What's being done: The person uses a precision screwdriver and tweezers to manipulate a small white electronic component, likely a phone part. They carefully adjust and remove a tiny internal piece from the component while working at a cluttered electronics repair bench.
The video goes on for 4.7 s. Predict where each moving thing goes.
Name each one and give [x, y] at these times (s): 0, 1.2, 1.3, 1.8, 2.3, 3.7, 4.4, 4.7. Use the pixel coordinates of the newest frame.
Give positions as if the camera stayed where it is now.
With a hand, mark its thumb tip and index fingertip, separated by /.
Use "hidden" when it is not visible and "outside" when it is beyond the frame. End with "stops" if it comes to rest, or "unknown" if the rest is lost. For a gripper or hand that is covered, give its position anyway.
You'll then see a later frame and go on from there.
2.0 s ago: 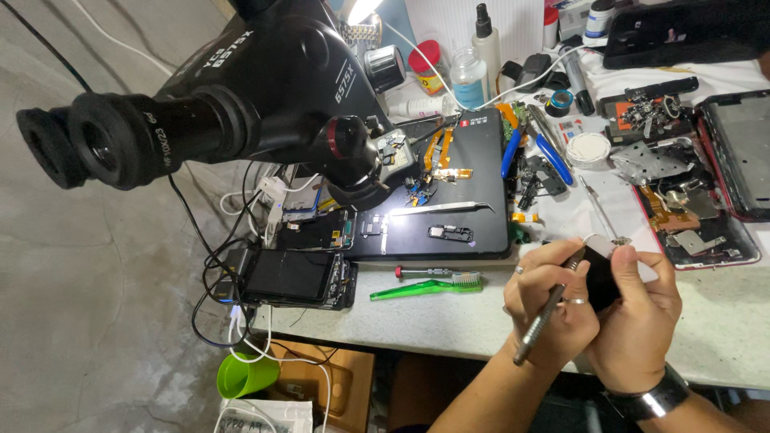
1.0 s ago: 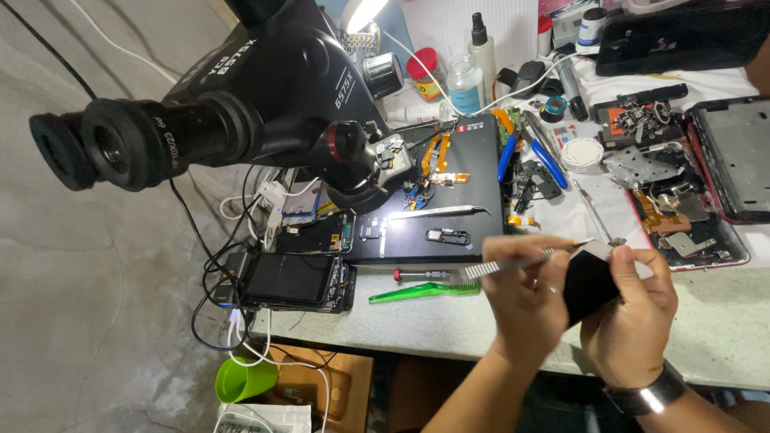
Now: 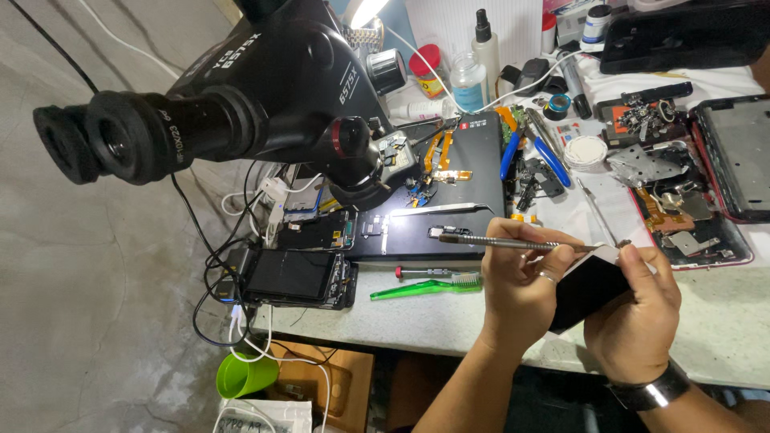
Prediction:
white phone with black screen: [592, 289] [600, 291] [598, 292] [595, 289] [595, 295] [588, 297] [584, 298] [558, 292]
dark metal precision tool with grooved grip: [517, 244] [524, 271] [521, 269] [522, 290] [507, 266] [507, 265] [502, 266] [482, 290]
left hand: [569, 246]/[538, 236] [583, 273]/[552, 260] [583, 274]/[552, 260] [572, 275]/[543, 272] [568, 273]/[534, 261] [570, 275]/[543, 263] [563, 282]/[537, 264] [544, 287]/[525, 279]
right hand: [637, 250]/[623, 264] [644, 262]/[629, 281] [643, 264]/[630, 284] [633, 257]/[625, 270] [635, 263]/[631, 276] [631, 264]/[619, 278] [625, 269]/[616, 282] [588, 272]/[572, 268]

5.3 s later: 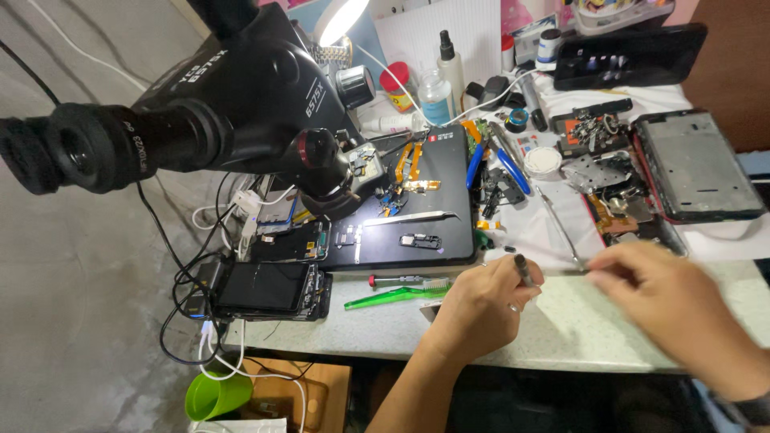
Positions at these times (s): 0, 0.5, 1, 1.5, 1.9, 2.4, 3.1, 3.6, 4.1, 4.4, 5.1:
dark metal precision tool with grooved grip: [525, 272] [529, 275] [515, 258] [515, 250] [513, 259] [516, 257] stops
silver double-ended pry tool: [558, 224] [558, 224] [558, 224] [558, 224] [558, 224] [548, 210] [628, 198] [649, 294] [630, 317] [618, 315] [607, 322]
left hand: [535, 289]/[532, 284] [550, 296]/[539, 284] [538, 280]/[530, 272] [535, 280]/[526, 269] [535, 284]/[525, 279] [538, 286]/[527, 278] [536, 281]/[526, 274] stops
right hand: [591, 276]/[601, 264] [550, 298]/[543, 293] [550, 300]/[546, 292] [548, 301]/[543, 293] [599, 230]/[600, 225] [569, 225]/[585, 245] [627, 227]/[623, 210] [618, 296]/[621, 292] [587, 315]/[586, 299] [580, 312]/[577, 295] [572, 320]/[569, 299]

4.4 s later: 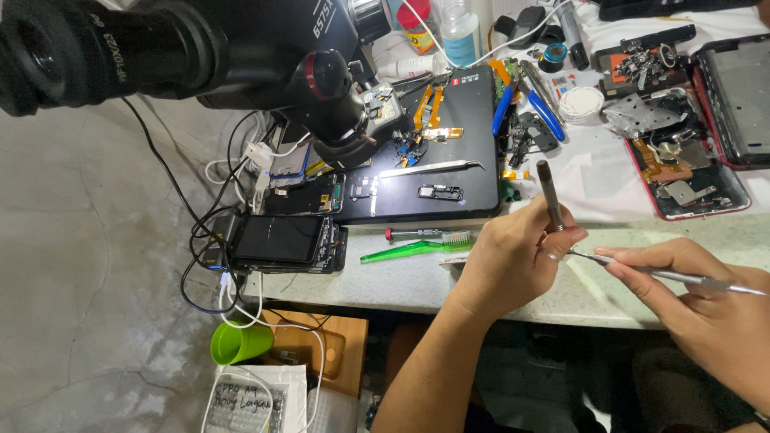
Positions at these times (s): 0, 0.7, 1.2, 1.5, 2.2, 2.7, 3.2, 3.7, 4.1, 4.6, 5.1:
dark metal precision tool with grooved grip: [551, 201] [553, 205] [551, 206] [549, 204] [561, 224] [566, 206] [570, 220] [552, 203] [552, 200] [562, 225] [519, 218]
silver double-ended pry tool: [668, 273] [653, 281] [649, 282] [648, 280] [659, 275] [663, 246] [649, 242] [655, 231] [654, 234] [653, 246] [643, 244]
left hand: [576, 233]/[564, 221] [578, 235]/[564, 225] [579, 236]/[565, 228] [579, 232]/[564, 224] [586, 246]/[572, 238] [588, 241]/[572, 226] [588, 248]/[573, 236] [579, 232]/[567, 222] [581, 230]/[566, 219] [586, 247]/[572, 237] [561, 228]/[549, 215]
right hand: [621, 271]/[618, 253] [610, 279]/[608, 257] [610, 281]/[608, 258] [608, 280]/[608, 256] [611, 278]/[611, 258] [615, 262]/[621, 262] [610, 253]/[621, 239] [608, 244]/[616, 239] [612, 250]/[615, 247] [607, 255]/[615, 242] [605, 251]/[611, 242]

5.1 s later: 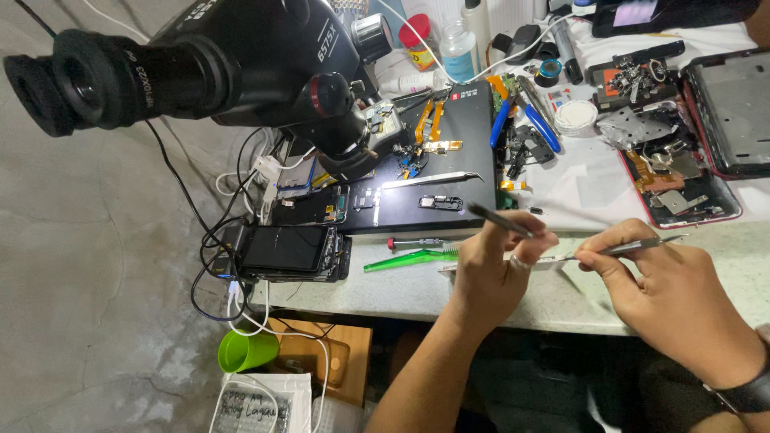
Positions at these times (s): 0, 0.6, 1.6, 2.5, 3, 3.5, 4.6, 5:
dark metal precision tool with grooved grip: [508, 224] [504, 293] [508, 327] [509, 296] [514, 265] [510, 235] stops
silver double-ended pry tool: [626, 248] [630, 239] [625, 235] [622, 238] [621, 239] [618, 243] [656, 239] [637, 247]
left hand: [548, 233]/[536, 221] [550, 286]/[544, 273] [555, 306]/[542, 287] [547, 281]/[542, 274] [545, 262]/[540, 259] [550, 245]/[536, 245] [547, 243]/[532, 245] [547, 241]/[529, 243]
right hand: [592, 255]/[598, 246] [593, 249]/[599, 245] [590, 247]/[594, 244] [590, 248]/[595, 241] [588, 248]/[594, 239] [583, 252]/[591, 245] [612, 246]/[614, 242] [594, 257]/[599, 248]

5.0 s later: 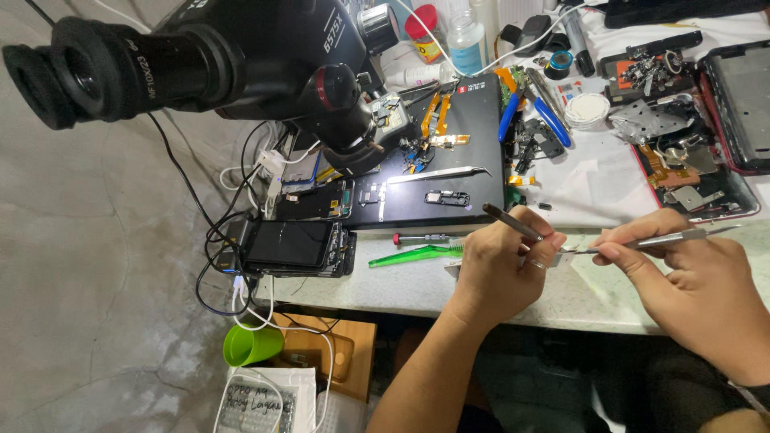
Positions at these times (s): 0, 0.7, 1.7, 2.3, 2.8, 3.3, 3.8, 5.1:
dark metal precision tool with grooved grip: [519, 226] [519, 227] [522, 221] [522, 220] [523, 223] [522, 224] [518, 228] [509, 315]
silver double-ended pry tool: [656, 241] [625, 276] [690, 255] [666, 264] [647, 275] [652, 250] stops
left hand: [563, 234]/[544, 236] [562, 235]/[543, 236] [566, 230]/[549, 231] [566, 230]/[548, 229] [565, 234]/[548, 232] [565, 235]/[548, 234] [563, 236]/[545, 236] [563, 284]/[548, 273]
right hand: [611, 250]/[616, 241] [595, 276]/[594, 254] [644, 252]/[641, 245] [619, 260]/[622, 248] [609, 269]/[610, 257] [599, 256]/[615, 259] stops

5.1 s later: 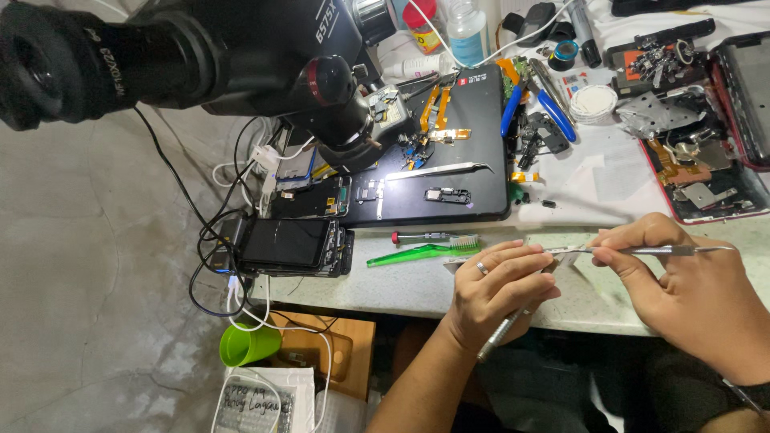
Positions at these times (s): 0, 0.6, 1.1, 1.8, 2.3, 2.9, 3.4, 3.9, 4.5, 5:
dark metal precision tool with grooved grip: [508, 322] [511, 324] [519, 285] [515, 228] [517, 297] [516, 232] [514, 227] [510, 230] [511, 239] [513, 240]
silver double-ended pry tool: [650, 250] [651, 251] [652, 252] [652, 256] [650, 252] [651, 253] [649, 251] [663, 249] [691, 261] [657, 276]
left hand: [564, 290]/[548, 279] [565, 287]/[552, 278] [558, 268]/[553, 264] [560, 238]/[544, 237] [565, 268]/[550, 265] [562, 238]/[548, 239] [559, 235]/[542, 234] [558, 236]/[541, 237] [559, 244]/[540, 245] [560, 245]/[543, 246]
right hand: [601, 258]/[615, 263] [606, 257]/[613, 257] [601, 254]/[614, 253] [603, 258]/[617, 247] [606, 256]/[610, 257] [602, 254]/[614, 247] [603, 257]/[614, 256] [615, 252]/[617, 252] [642, 263]/[644, 253] [612, 276]/[612, 265]

